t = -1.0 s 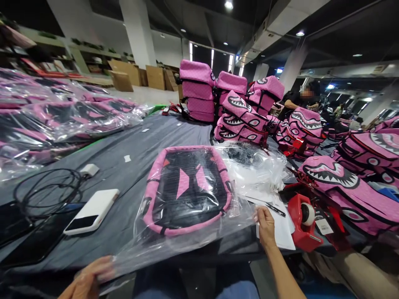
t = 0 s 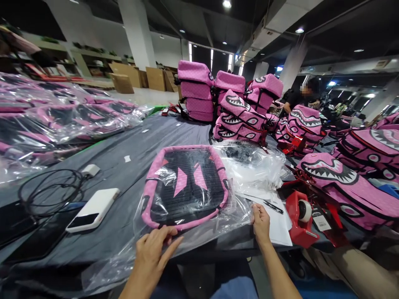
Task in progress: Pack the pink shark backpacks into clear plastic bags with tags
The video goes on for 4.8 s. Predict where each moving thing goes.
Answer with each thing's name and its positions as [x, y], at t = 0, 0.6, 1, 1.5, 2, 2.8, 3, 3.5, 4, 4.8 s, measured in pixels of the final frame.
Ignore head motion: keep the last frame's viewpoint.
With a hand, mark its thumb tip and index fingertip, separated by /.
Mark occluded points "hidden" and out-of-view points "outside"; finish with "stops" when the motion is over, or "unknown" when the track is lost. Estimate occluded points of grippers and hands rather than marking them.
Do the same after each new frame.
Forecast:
clear plastic bag: [185, 206] [185, 200] [184, 198] [183, 198] [182, 198] [182, 197] [182, 196] [183, 197] [184, 196] hidden
strip of clear tape: hidden hidden hidden [314, 226] [296, 253] [200, 206] [204, 199] hidden hidden hidden
left hand: [180, 241]/[175, 237] [185, 213]/[177, 223] [185, 214]/[178, 225] [185, 213]/[177, 224] [184, 213]/[176, 223] [183, 211]/[177, 222] [183, 211]/[177, 223] [157, 225]/[157, 225] [152, 228]/[152, 226] unknown
right hand: [254, 205]/[251, 208] [246, 200]/[246, 206] [301, 218]/[302, 221] [312, 224]/[311, 232] [302, 250]/[307, 263] [204, 213]/[209, 204] [208, 203]/[216, 194] [197, 225]/[207, 212] [197, 225]/[208, 213] [326, 232]/[323, 238]

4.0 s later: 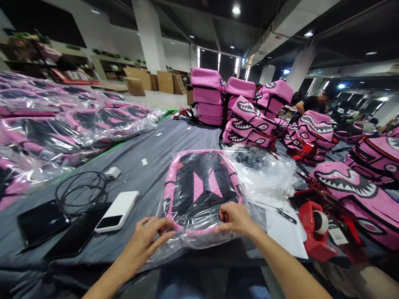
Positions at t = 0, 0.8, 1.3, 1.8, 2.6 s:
strip of clear tape: hidden [332, 244] [329, 248] [247, 231] [185, 211]
right hand: [214, 232]/[224, 221] [345, 248]/[342, 254] [335, 249]/[334, 255] [244, 234]/[243, 244] [191, 211]/[196, 199]

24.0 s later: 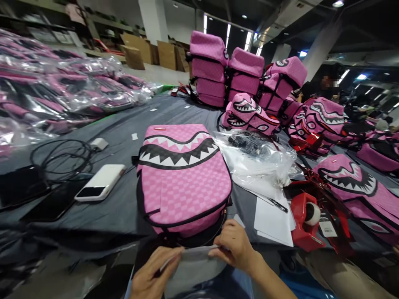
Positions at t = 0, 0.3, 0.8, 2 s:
white wrapping paper sheet: [195, 267] [181, 258] [176, 250] [203, 239]
left hand: [177, 255]/[179, 248] [168, 237]/[156, 233] [194, 251]/[200, 250] [195, 251]/[205, 242]
right hand: [209, 255]/[213, 247] [204, 245]/[191, 244] [201, 244]/[196, 237] [219, 235]/[214, 225]

